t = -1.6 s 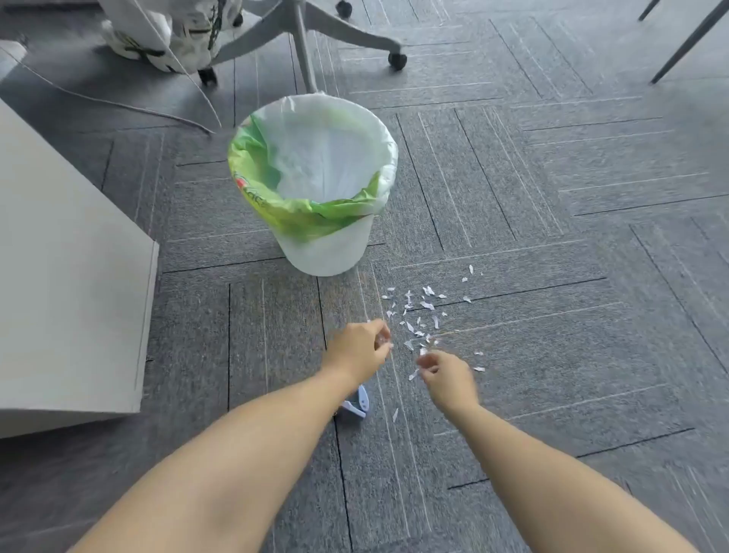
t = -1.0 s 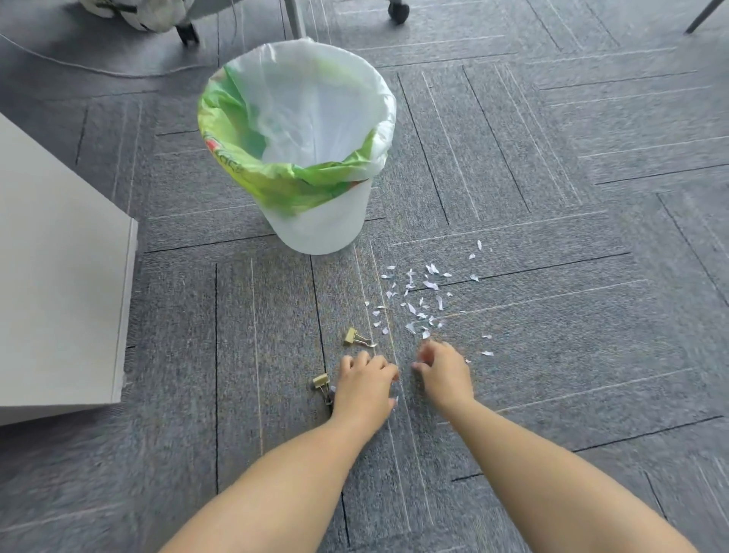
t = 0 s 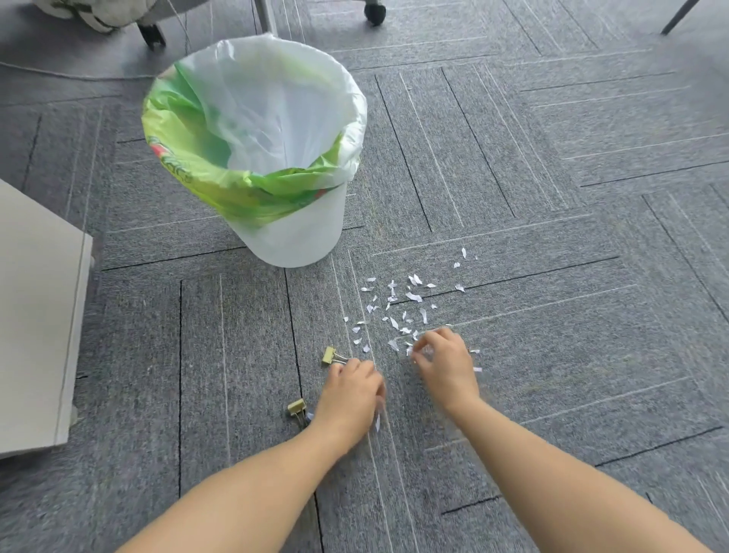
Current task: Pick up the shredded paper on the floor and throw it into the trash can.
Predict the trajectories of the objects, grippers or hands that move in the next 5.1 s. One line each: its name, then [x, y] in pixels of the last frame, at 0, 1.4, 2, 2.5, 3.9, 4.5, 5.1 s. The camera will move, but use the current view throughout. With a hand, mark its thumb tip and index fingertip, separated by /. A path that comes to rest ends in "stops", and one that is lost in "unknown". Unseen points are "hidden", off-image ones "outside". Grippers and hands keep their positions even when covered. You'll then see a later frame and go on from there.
shredded white paper scraps: [402, 317] [400, 319] [410, 332] [408, 332] [389, 258] [317, 138] [405, 320]
left hand: [387, 390]/[385, 385] [377, 297]/[384, 258] [399, 338]/[404, 311] [400, 340]/[397, 313] [327, 272]/[331, 269] [215, 109]/[227, 110] [315, 143]/[308, 61]
right hand: [409, 352]/[412, 351] [419, 303]/[414, 263] [423, 334]/[410, 320] [410, 343]/[414, 305] [383, 239]/[376, 252] [323, 117]/[307, 116] [364, 110]/[365, 109]

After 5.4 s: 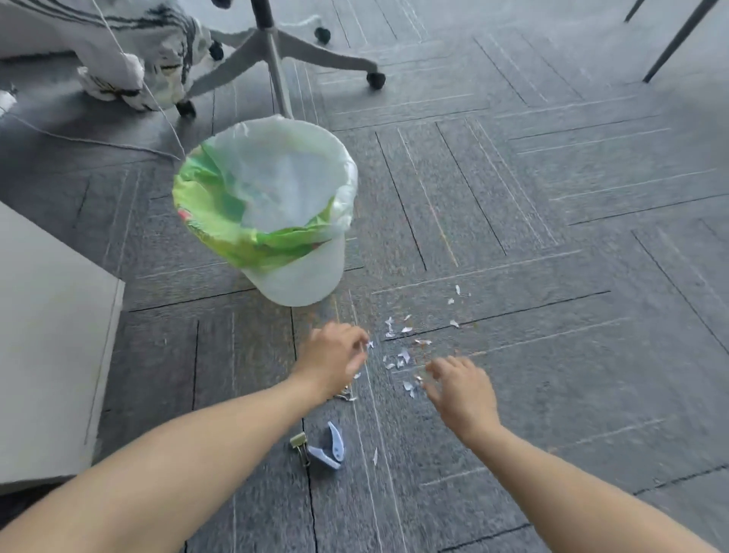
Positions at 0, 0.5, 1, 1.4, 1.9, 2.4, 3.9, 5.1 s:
shredded white paper scraps: [403, 353] [403, 353] [403, 353] [403, 353] [403, 353] [395, 371] [395, 359] [398, 350]
left hand: [368, 349]/[370, 338] [368, 378]/[360, 365] [365, 367]/[361, 368] [347, 356]/[348, 350] [342, 344]/[339, 346] [354, 365]/[352, 360] [362, 357]/[361, 360] [372, 261]/[389, 210]
right hand: [420, 378]/[425, 366] [405, 386]/[417, 371] [407, 380]/[406, 383] [420, 385]/[419, 378] [408, 395]/[416, 386] [404, 389]/[399, 386] [407, 378]/[396, 373] [397, 259]/[396, 247]

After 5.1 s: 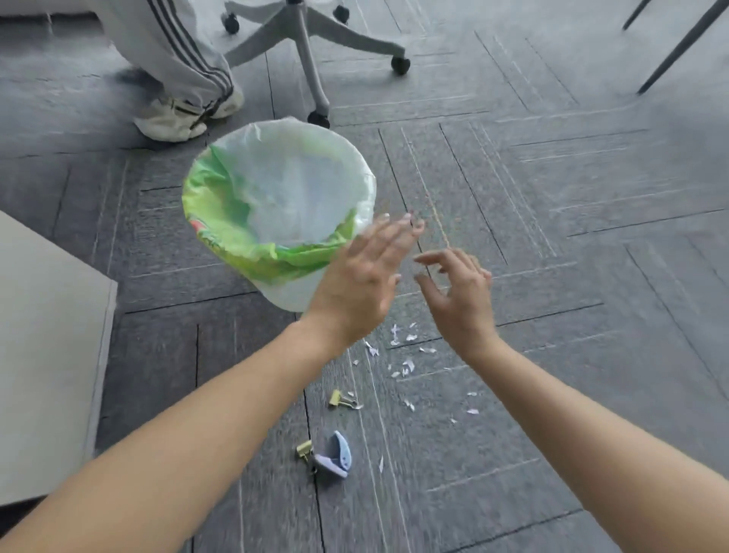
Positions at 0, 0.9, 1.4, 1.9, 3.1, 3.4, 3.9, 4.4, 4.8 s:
shredded white paper scraps: [403, 359] [403, 359] [403, 359] [401, 333] [407, 351] stops
left hand: [393, 281]/[414, 232] [358, 387]/[354, 381] [359, 392]/[356, 392] [363, 351]/[366, 352] [421, 287]/[437, 262] [412, 369]/[410, 365] [418, 398]/[414, 390] stops
right hand: [417, 278]/[416, 266] [371, 461]/[378, 454] [407, 412]/[410, 408] [399, 317]/[405, 318] [447, 301]/[444, 289] [481, 389]/[476, 383] [468, 410]/[472, 406] [470, 399]/[474, 403] [468, 398]/[470, 385]

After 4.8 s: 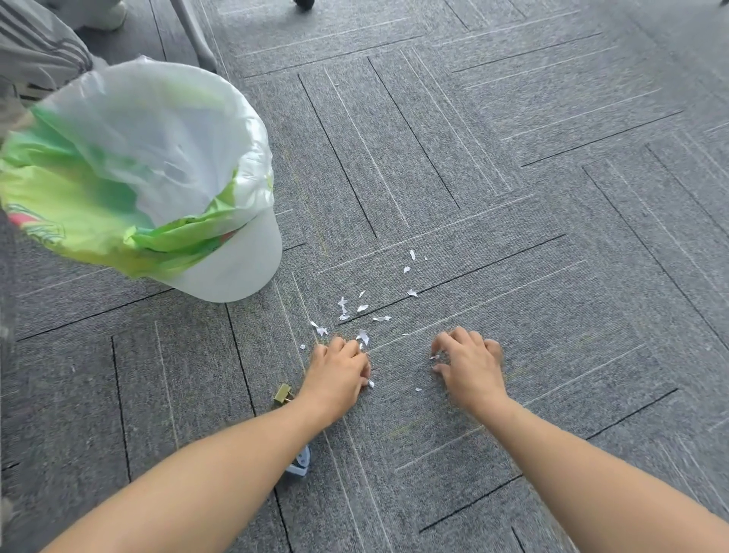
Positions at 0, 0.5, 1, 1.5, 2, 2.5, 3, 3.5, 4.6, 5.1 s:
shredded white paper scraps: [360, 325] [360, 325] [360, 325] [360, 325] [360, 325] [364, 292] [181, 157] [349, 329] [349, 329] [357, 338]
left hand: [373, 376]/[369, 371] [383, 381]/[386, 366] [381, 381]/[376, 370] [409, 373]/[405, 362] [409, 374]/[401, 366] [357, 284]/[361, 294] [29, 139]/[102, 124] [76, 184]/[140, 184] [310, 329]/[315, 313] [330, 330]/[322, 318]
right hand: [430, 363]/[431, 349] [427, 357]/[430, 350] [429, 350]/[431, 348] [442, 362]/[442, 361] [447, 359]/[447, 358] [401, 259]/[402, 260] [185, 128]/[153, 136] [197, 154]/[187, 165] [367, 340]/[365, 324] [348, 351]/[357, 328]

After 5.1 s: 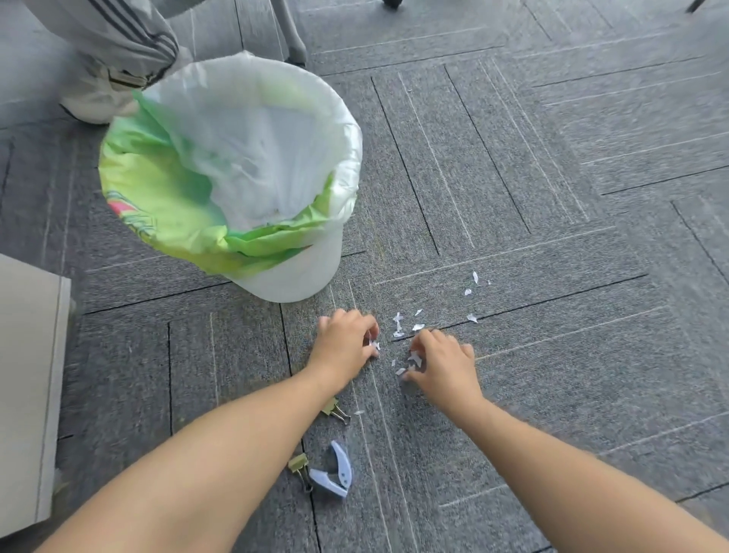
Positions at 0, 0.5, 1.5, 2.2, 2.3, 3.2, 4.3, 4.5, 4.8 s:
shredded white paper scraps: [411, 359] [406, 366] [321, 131] [411, 349] [411, 349] [411, 349] [398, 354] [398, 350] [399, 346]
left hand: [385, 347]/[377, 332] [380, 336]/[376, 335] [210, 136]/[225, 131] [201, 138]/[190, 123] [256, 145]/[237, 80] [350, 363]/[357, 355] [379, 352]/[375, 351] [386, 350]/[381, 349] [386, 350]/[380, 341]
right hand: [399, 370]/[412, 348] [407, 359]/[410, 358] [310, 106]/[314, 105] [302, 148]/[270, 131] [322, 150]/[304, 122] [399, 370]/[397, 360] [392, 358]/[396, 356] [388, 359]/[394, 351] [391, 356]/[394, 350]

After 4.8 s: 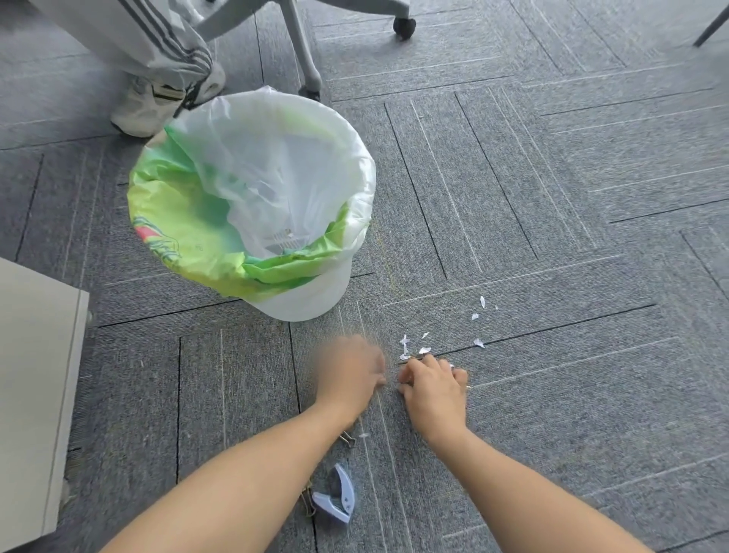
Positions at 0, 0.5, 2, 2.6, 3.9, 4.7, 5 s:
shredded white paper scraps: [406, 371] [410, 364] [429, 357] [420, 347] [437, 363] [319, 188] hidden
left hand: [392, 373]/[386, 364] [385, 371]/[386, 369] [421, 306]/[431, 288] [418, 354]/[406, 329] [406, 338]/[403, 334] [280, 203]/[274, 200] [212, 177]/[232, 174]
right hand: [397, 379]/[400, 373] [408, 364]/[407, 366] [462, 294]/[456, 288] [422, 354]/[426, 328] [440, 364]/[440, 359] [331, 179]/[328, 182] [312, 174]/[280, 161]

